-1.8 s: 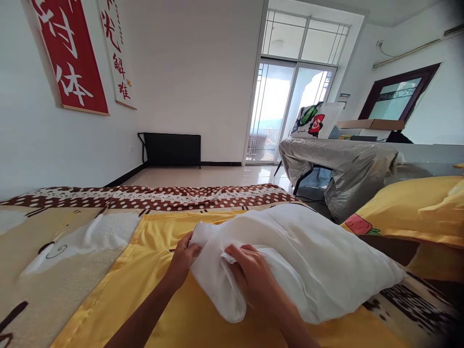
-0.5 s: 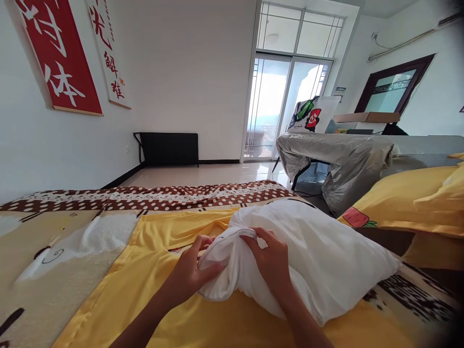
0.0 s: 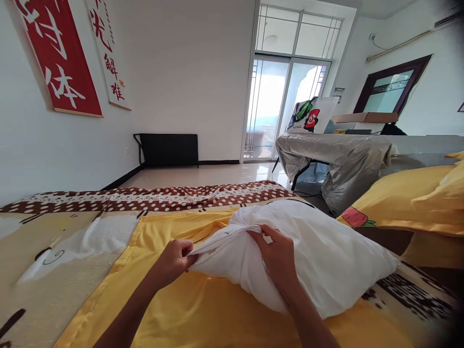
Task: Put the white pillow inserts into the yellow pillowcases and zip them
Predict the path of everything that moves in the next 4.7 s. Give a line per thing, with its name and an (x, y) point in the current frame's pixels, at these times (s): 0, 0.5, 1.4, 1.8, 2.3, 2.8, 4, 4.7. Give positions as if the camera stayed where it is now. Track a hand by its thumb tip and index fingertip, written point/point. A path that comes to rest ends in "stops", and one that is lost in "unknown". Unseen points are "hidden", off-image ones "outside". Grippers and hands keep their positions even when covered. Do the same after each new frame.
white pillow insert: (304, 254) (302, 256) (303, 250) (298, 248) (298, 248) (305, 248) (328, 215) (286, 239)
yellow pillowcase: (199, 300) (199, 300) (199, 300) (199, 300) (199, 300) (199, 300) (204, 275) (194, 281)
left hand: (201, 255)/(187, 260) (192, 263)/(201, 247) (218, 258)/(217, 268) (210, 247)/(210, 251) (208, 244)/(210, 244) (217, 256)/(215, 263) (217, 296)/(217, 286) (192, 255)/(195, 261)
right hand: (250, 228)/(248, 231) (229, 243)/(232, 250) (253, 246)/(253, 257) (263, 236)/(260, 243) (261, 275)/(246, 274) (242, 244)/(232, 240) (340, 183)/(353, 204) (227, 218)/(226, 220)

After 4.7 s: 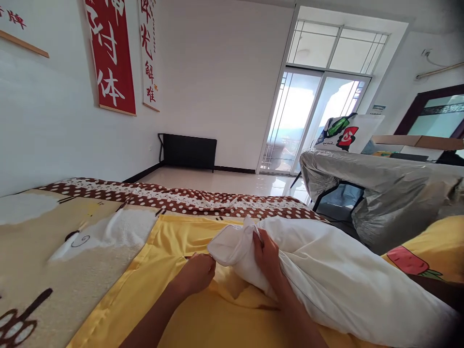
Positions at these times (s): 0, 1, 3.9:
white pillow insert: (330, 276) (309, 271) (296, 270)
yellow pillowcase: (214, 300) (194, 302) (173, 306)
left hand: (212, 268)/(214, 275) (196, 252)/(206, 245) (207, 268)/(210, 274)
right hand: (254, 234)/(252, 236) (231, 230)/(227, 229) (219, 255)/(217, 255)

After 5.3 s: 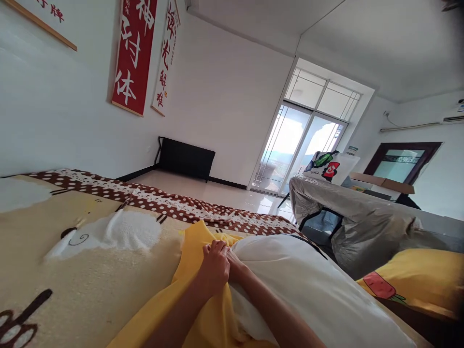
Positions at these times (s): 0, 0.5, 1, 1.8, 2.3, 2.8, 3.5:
white pillow insert: (301, 288) (307, 290) (313, 295) (306, 283) (313, 290) (321, 298) (321, 311)
yellow pillowcase: (207, 304) (208, 312) (205, 326) (215, 335) (216, 342) (223, 345) outside
left hand: (224, 258)/(230, 250) (228, 266)/(233, 256) (241, 292)/(235, 289) (258, 310)/(253, 307) (259, 297)/(259, 294) (260, 293)/(265, 280) (200, 301)/(194, 292)
right hand: (212, 261)/(211, 258) (212, 264)/(211, 258) (274, 334)/(241, 301) (245, 301)/(235, 302) unknown

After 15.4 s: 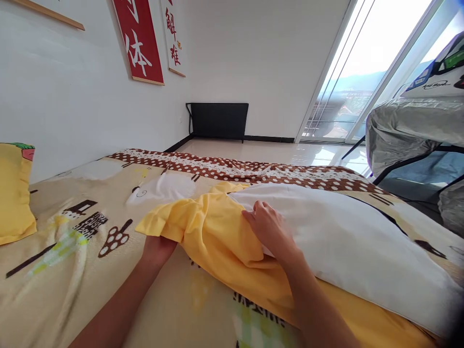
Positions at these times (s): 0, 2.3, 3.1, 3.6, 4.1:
white pillow insert: (344, 246) (308, 236) stops
right hand: (244, 213)/(250, 220) (173, 214)/(179, 222) (181, 209)/(188, 220) (169, 223)/(170, 225) (172, 219)/(175, 222)

